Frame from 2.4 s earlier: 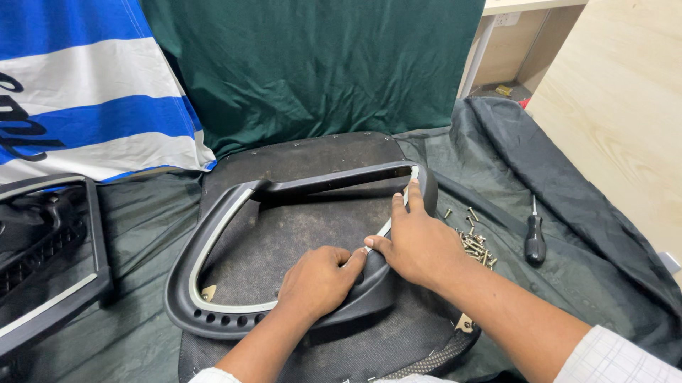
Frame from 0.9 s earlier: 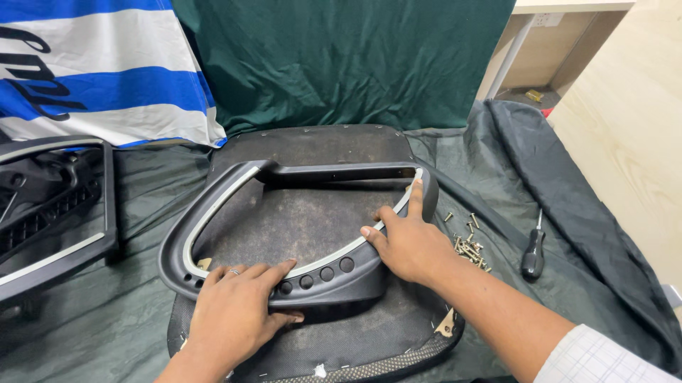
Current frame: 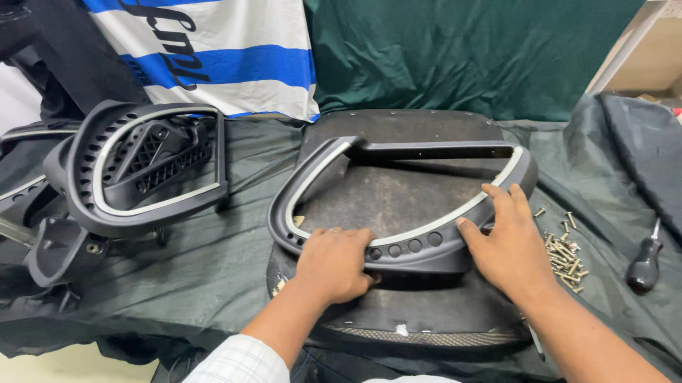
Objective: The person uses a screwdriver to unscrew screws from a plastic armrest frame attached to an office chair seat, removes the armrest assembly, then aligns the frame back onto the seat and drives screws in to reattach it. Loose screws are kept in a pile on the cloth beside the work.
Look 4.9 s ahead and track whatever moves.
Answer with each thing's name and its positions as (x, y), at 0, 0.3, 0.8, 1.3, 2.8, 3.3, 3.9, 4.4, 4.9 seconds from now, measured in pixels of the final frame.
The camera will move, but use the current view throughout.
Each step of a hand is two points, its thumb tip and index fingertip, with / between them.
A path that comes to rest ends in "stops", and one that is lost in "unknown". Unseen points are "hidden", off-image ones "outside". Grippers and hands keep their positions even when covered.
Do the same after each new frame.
black armrest frame with silver trim: (403, 207) (349, 197) (287, 158) (219, 136) (253, 172) (247, 156) (265, 123) (313, 124) (343, 134)
black perforated armrest frame: (149, 167) (149, 167) (149, 167) (149, 167) (149, 167) (153, 123) (194, 122) (255, 119) (273, 125)
red and black screwdriver: (532, 332) (479, 277) (425, 246) (356, 215) (286, 247) (264, 220) (311, 165) (356, 196) (376, 218)
left hand: (375, 281)/(366, 249) (346, 276)/(332, 254) (298, 242)/(299, 218) (260, 189)/(256, 177) (187, 216)/(206, 219) (182, 173)/(160, 184) (241, 180)/(201, 168) (291, 190)/(270, 167) (296, 192)/(282, 155)
right hand: (462, 222)/(492, 181) (413, 204)/(437, 165) (365, 166)/(400, 153) (292, 152)/(314, 140) (186, 218)/(201, 199) (202, 183)/(211, 168) (257, 106)/(253, 96) (317, 115)/(318, 119) (364, 115)/(359, 132)

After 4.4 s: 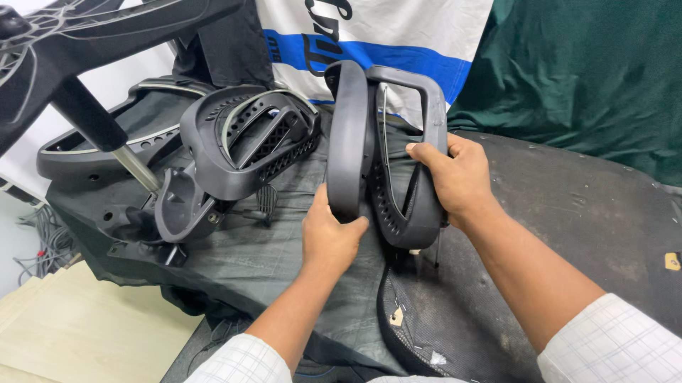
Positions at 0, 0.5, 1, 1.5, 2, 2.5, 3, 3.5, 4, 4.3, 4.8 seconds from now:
black armrest frame with silver trim: (407, 157) (427, 170) (427, 193) (428, 196) (413, 179) stops
black perforated armrest frame: (350, 141) (360, 149) (363, 164) (360, 164) (316, 152) stops
black armrest with lattice panel: (250, 140) (250, 140) (250, 140) (250, 140) (243, 132) (251, 129) (246, 131) (246, 124) (243, 123) (237, 110) (273, 102)
red and black screwdriver: (439, 243) (448, 267) (455, 287) (483, 264) (395, 243) (343, 252) (306, 237) (289, 220) (257, 219) (250, 224) (297, 243)
curved silver trim strip: (227, 126) (227, 126) (227, 126) (227, 126) (227, 126) (227, 126) (227, 126) (227, 126) (227, 126) (222, 68) (269, 67)
left hand: (362, 220)/(345, 191) (365, 222)/(357, 180) (363, 244)/(369, 205) (342, 230)/(347, 194) (229, 180)/(199, 173) (213, 153)/(212, 163) (207, 155)/(216, 163) (234, 126)/(242, 147) (234, 141)/(212, 158) (223, 144)/(200, 152) (264, 161)/(251, 164)
right hand: (413, 148)/(410, 152) (454, 155)/(443, 171) (461, 192)/(443, 214) (434, 181)/(447, 178) (323, 178)/(334, 175) (281, 193)/(291, 189) (263, 169)/(272, 166) (260, 138)/(266, 165) (247, 144)/(253, 158) (237, 144)/(251, 159) (278, 160)/(287, 166)

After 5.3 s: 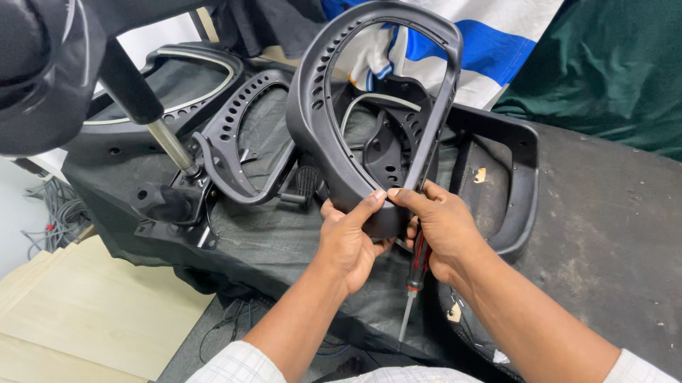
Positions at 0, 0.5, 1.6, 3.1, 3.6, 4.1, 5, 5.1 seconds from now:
black armrest with lattice panel: (373, 115) (392, 139) (367, 138) stops
dark grey armrest frame with row of holes: (254, 136) (254, 136) (254, 136) (237, 117) (270, 111) (451, 134) (674, 273) (670, 274)
red and black screwdriver: (415, 282) (427, 293) (424, 267) (368, 250) (352, 228) (466, 272) outside outside
left hand: (378, 194)/(352, 189) (384, 202)/(374, 207) (357, 191)/(350, 213) (238, 166)/(247, 172) (270, 195)/(288, 193) (367, 241)/(387, 246) (592, 342)/(587, 348) (592, 341)/(592, 348)
right hand: (393, 192)/(401, 199) (403, 197)/(414, 214) (395, 183)/(421, 179) (301, 186)/(312, 189) (305, 130)/(318, 146) (494, 141)/(477, 170) outside outside

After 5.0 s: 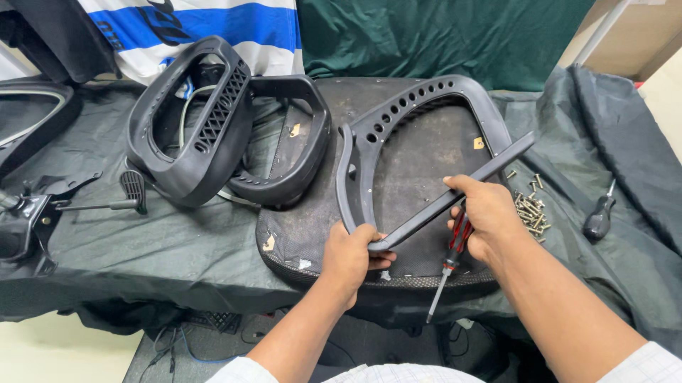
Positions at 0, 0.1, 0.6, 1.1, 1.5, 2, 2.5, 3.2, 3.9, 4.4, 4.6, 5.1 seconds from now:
black armrest frame with silver trim: (272, 140) (272, 140) (286, 152) (259, 151) (249, 141) (264, 145) (256, 146) (221, 137) (208, 125) (207, 151) (209, 151) (213, 152)
black perforated armrest frame: (192, 136) (192, 136) (192, 136) hidden hidden hidden (171, 159) (131, 144) (122, 145) (125, 149) (126, 147) (143, 151)
black armrest with lattice panel: (192, 119) (192, 119) (192, 119) (192, 119) (192, 119) (193, 129) (171, 122) (134, 105) (121, 106) (125, 114) (124, 119) (142, 130)
red and black screwdriver: (451, 261) (455, 262) (459, 279) (358, 251) (308, 249) (320, 248) (313, 246) (268, 236) (252, 221) (210, 270) (207, 271) (218, 271)
left hand: (375, 230)/(380, 236) (378, 230)/(385, 236) (284, 187)/(303, 194) (239, 195)/(257, 202) (251, 182)/(276, 197) (154, 192)/(188, 189) (171, 154)/(188, 173) (103, 129)/(122, 147) (75, 127)/(100, 143) (64, 143)/(95, 156) (70, 157)/(107, 170) (109, 194)/(143, 205)
right hand: (447, 178)/(455, 188) (448, 183)/(457, 190) (434, 198)/(458, 209) (298, 185)/(320, 167) (252, 176)/(308, 151) (288, 180)/(302, 186) (276, 180)/(287, 188) (232, 159)/(242, 169) (212, 139)/(226, 148) (198, 190)/(207, 199) (198, 193)/(206, 202) (206, 191)/(212, 204)

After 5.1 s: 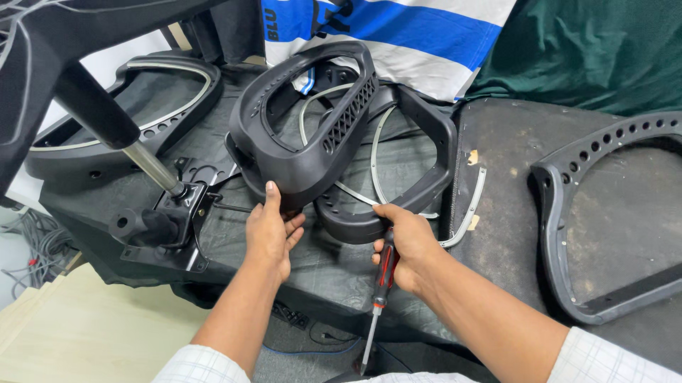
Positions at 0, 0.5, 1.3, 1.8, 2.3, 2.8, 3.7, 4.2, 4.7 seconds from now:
black armrest frame with silver trim: (386, 162) (388, 168) (385, 167) (374, 177) stops
dark grey armrest frame with row of holes: (618, 215) (618, 215) (618, 215) (618, 215) (618, 215) (618, 215) (616, 231) (610, 221) (612, 212)
red and black screwdriver: (380, 298) (404, 293) (402, 299) (397, 313) (407, 315) (484, 277) outside outside outside
left hand: (269, 186)/(287, 201) (384, 233)/(388, 237) (318, 219)/(339, 212) (318, 208)/(325, 209) (324, 224)/(320, 217) (426, 237)/(404, 199) (607, 284)/(612, 276) (621, 314)/(614, 286) (597, 313)/(603, 289)
right hand: (377, 206)/(377, 219) (390, 202)/(388, 217) (382, 215)/(384, 229) (370, 229)/(362, 251) (381, 239)/(383, 250) (488, 193)/(488, 196) outside outside outside

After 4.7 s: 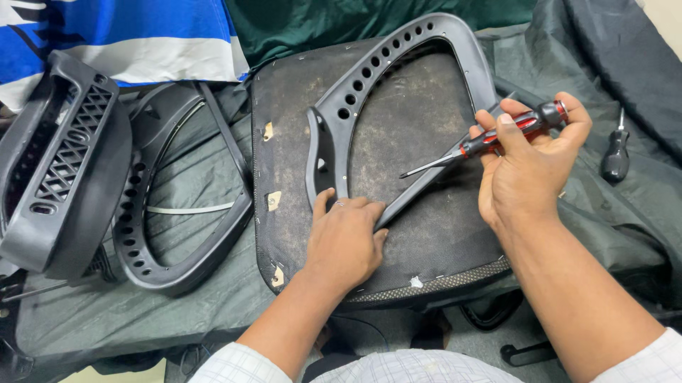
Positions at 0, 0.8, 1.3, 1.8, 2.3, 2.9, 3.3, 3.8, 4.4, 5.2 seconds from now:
dark grey armrest frame with row of holes: (405, 119) (370, 139) (383, 155) (381, 137) (386, 129) (374, 124) (379, 127) (383, 126) (376, 128) (386, 129)
red and black screwdriver: (485, 140) (471, 154) (459, 166) (457, 159) (454, 127) (425, 121) (406, 127) (366, 133) (342, 146) (374, 135)
left hand: (383, 232)/(385, 208) (379, 217)/(372, 185) (433, 228)/(407, 213) (348, 145)/(341, 165) (332, 123)/(331, 145) (372, 167)/(376, 164) (366, 173)/(367, 180) (358, 167)/(352, 169) (363, 208)/(359, 179) (377, 212)/(366, 191)
right hand: (504, 118)/(558, 97) (473, 139)/(513, 113) (475, 141)/(506, 118) (469, 139)/(499, 112) (459, 110)/(496, 67) (426, 99)/(449, 51) (405, 109)/(428, 66) (364, 122)/(350, 77) (331, 119)/(332, 88) (361, 113)/(359, 82)

